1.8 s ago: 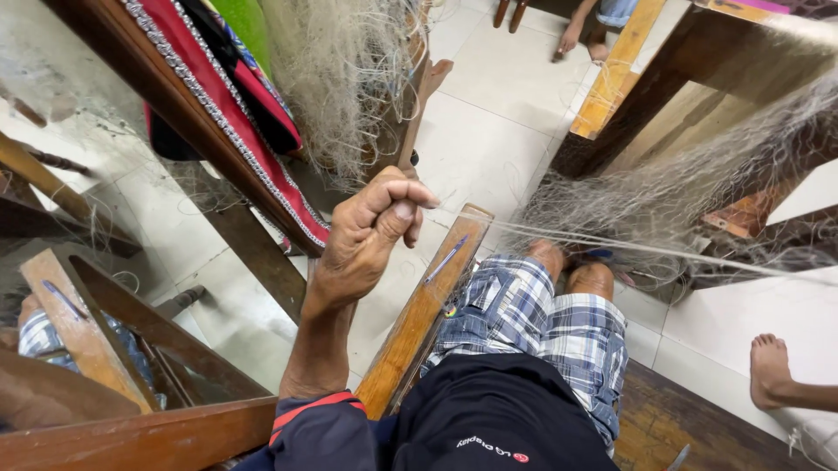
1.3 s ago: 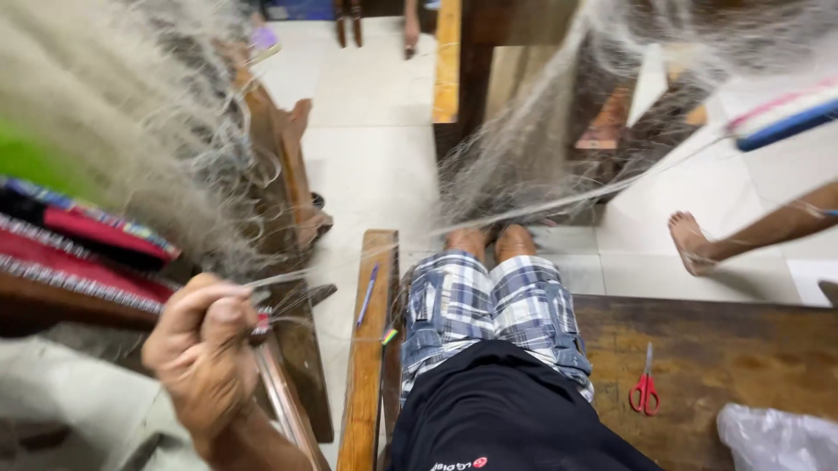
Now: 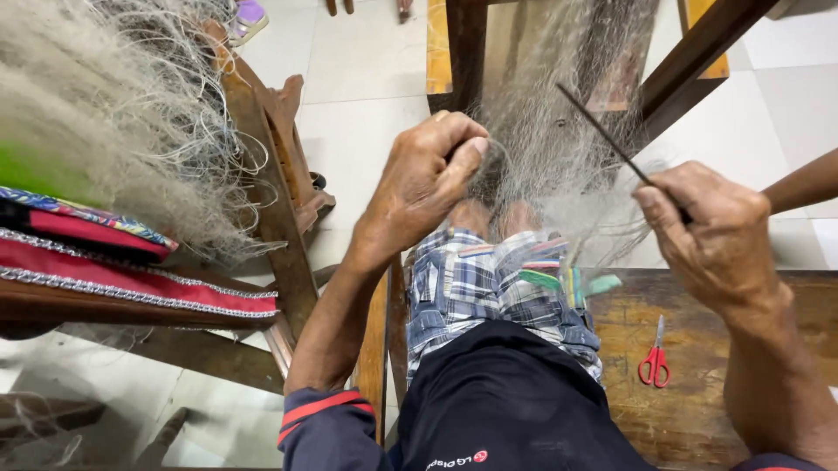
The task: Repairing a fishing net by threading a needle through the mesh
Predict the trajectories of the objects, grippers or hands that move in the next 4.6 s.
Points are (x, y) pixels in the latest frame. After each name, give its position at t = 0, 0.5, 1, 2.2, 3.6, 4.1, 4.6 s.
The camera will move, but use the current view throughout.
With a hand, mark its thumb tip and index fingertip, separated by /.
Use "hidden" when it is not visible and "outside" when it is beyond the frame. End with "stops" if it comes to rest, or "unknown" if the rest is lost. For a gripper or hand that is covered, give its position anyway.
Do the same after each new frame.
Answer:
long metal needle with wooden handle: (628, 162) (583, 217) (605, 193) (637, 243) (605, 219) (585, 204) (627, 148)
translucent fishing net with colorful floats: (557, 144) (553, 137) (563, 137) (567, 139) (571, 127) (564, 120) (534, 110)
clear nylon line: (498, 148) (500, 155) (526, 144) (539, 133) (553, 152) (585, 184) (616, 153)
left hand: (480, 140)/(487, 152) (484, 144)/(506, 128) (496, 150)/(501, 152) (512, 134)/(516, 139) (536, 158)/(535, 152) (578, 196)/(573, 179) (626, 175)/(608, 175)
right hand: (643, 189)/(646, 188) (597, 232)/(603, 234) (617, 208)/(619, 208) (649, 268)/(653, 259) (617, 236)/(616, 237) (597, 217)/(606, 174) (635, 164)/(632, 134)

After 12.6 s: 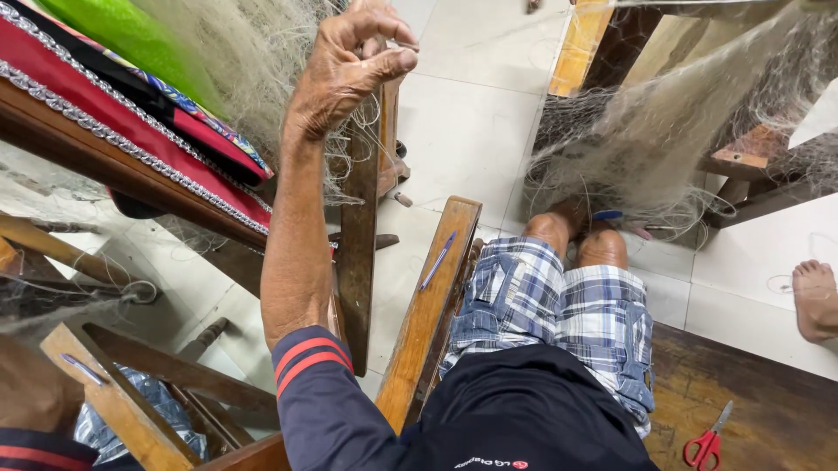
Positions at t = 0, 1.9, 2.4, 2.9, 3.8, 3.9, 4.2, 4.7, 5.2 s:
long metal needle with wooden handle: hidden hidden (730, 227) (641, 231) (642, 232) (643, 235) (670, 249) (641, 239) (639, 239)
translucent fishing net with colorful floats: (661, 131) (702, 177) (667, 188) (681, 175) (676, 179) (674, 179) (680, 182) (680, 177) (679, 176)
clear nylon line: (471, 50) (544, 117) (563, 147) (593, 160) hidden hidden hidden hidden hidden
left hand: (415, 53)/(411, 43) (495, 66)/(493, 92) (532, 117)/(540, 134) (592, 147)/(583, 166) (602, 123)/(613, 135) (600, 124)/(615, 132) (596, 122)/(618, 109) (618, 132)/(637, 123) (623, 135)/(639, 121)

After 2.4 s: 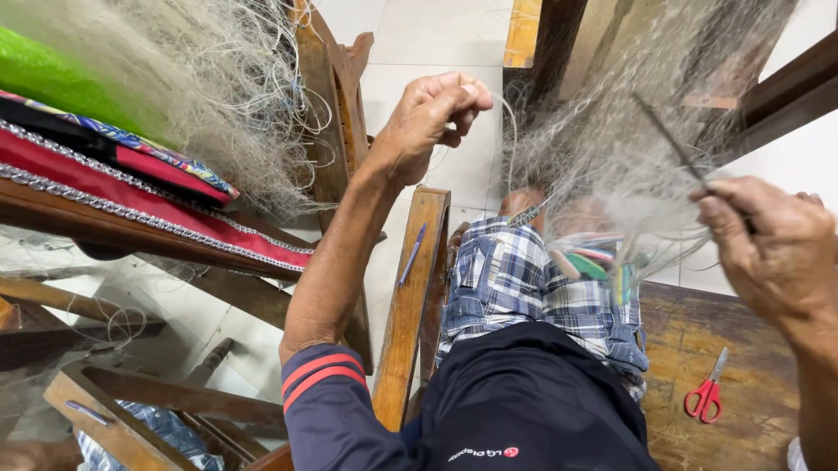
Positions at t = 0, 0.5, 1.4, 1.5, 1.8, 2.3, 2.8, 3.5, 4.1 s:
long metal needle with wooden handle: (694, 173) (605, 191) (607, 192) (609, 195) (638, 204) (606, 199) stops
translucent fishing net with colorful floats: (622, 144) (632, 128) (627, 133) (625, 133) (631, 136) (630, 131) (628, 129) (630, 131) (649, 126)
clear nylon line: (511, 118) (541, 126) hidden hidden hidden hidden hidden hidden hidden
left hand: (475, 91)/(485, 108) (536, 113)/(532, 134) (530, 88)/(558, 97) (528, 90)/(559, 94) (522, 89)/(559, 70) (548, 96)/(581, 81) (551, 98)/(582, 79) (555, 95)/(584, 80) (579, 106)/(585, 83)
right hand: (701, 199)/(699, 192) (617, 212)/(620, 205) (619, 213)/(621, 204) (622, 216)/(623, 206) (652, 231)/(653, 223) (623, 216)/(631, 215) (619, 218)/(624, 211) (617, 219)/(619, 209) (613, 217)/(615, 199)

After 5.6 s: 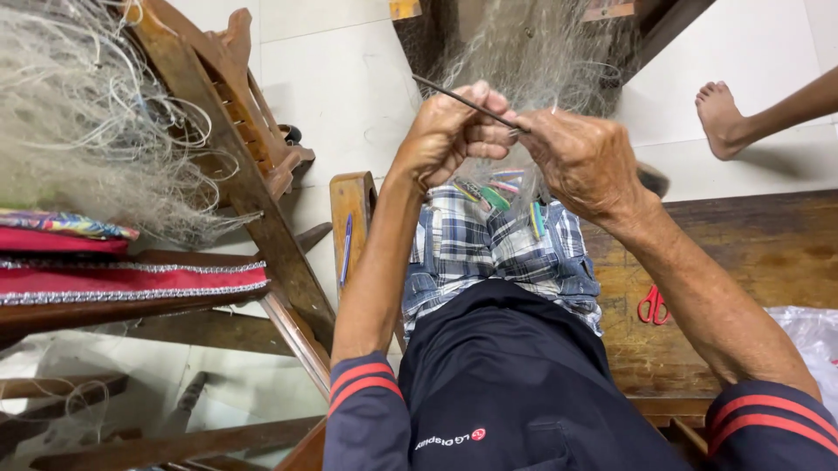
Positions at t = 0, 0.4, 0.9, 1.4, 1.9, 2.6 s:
long metal needle with wooden handle: (504, 120) (489, 127) (478, 125) (494, 113) (484, 125) (396, 111)
translucent fishing net with colorful floats: (537, 65) (526, 64) (525, 61) (531, 57) (509, 67) (463, 67)
clear nylon line: hidden hidden (474, 140) (501, 133) (457, 126) (383, 131)
left hand: (487, 88)/(504, 109) (480, 128)/(483, 114) (466, 136)/(450, 126) (505, 181)/(512, 171) (433, 122)/(433, 109) (346, 126)/(357, 116)
right hand: (521, 131)/(512, 117) (508, 129)/(519, 132) (488, 134)/(482, 127) (502, 125)/(494, 113) (499, 130)/(491, 128) (406, 120)/(421, 123)

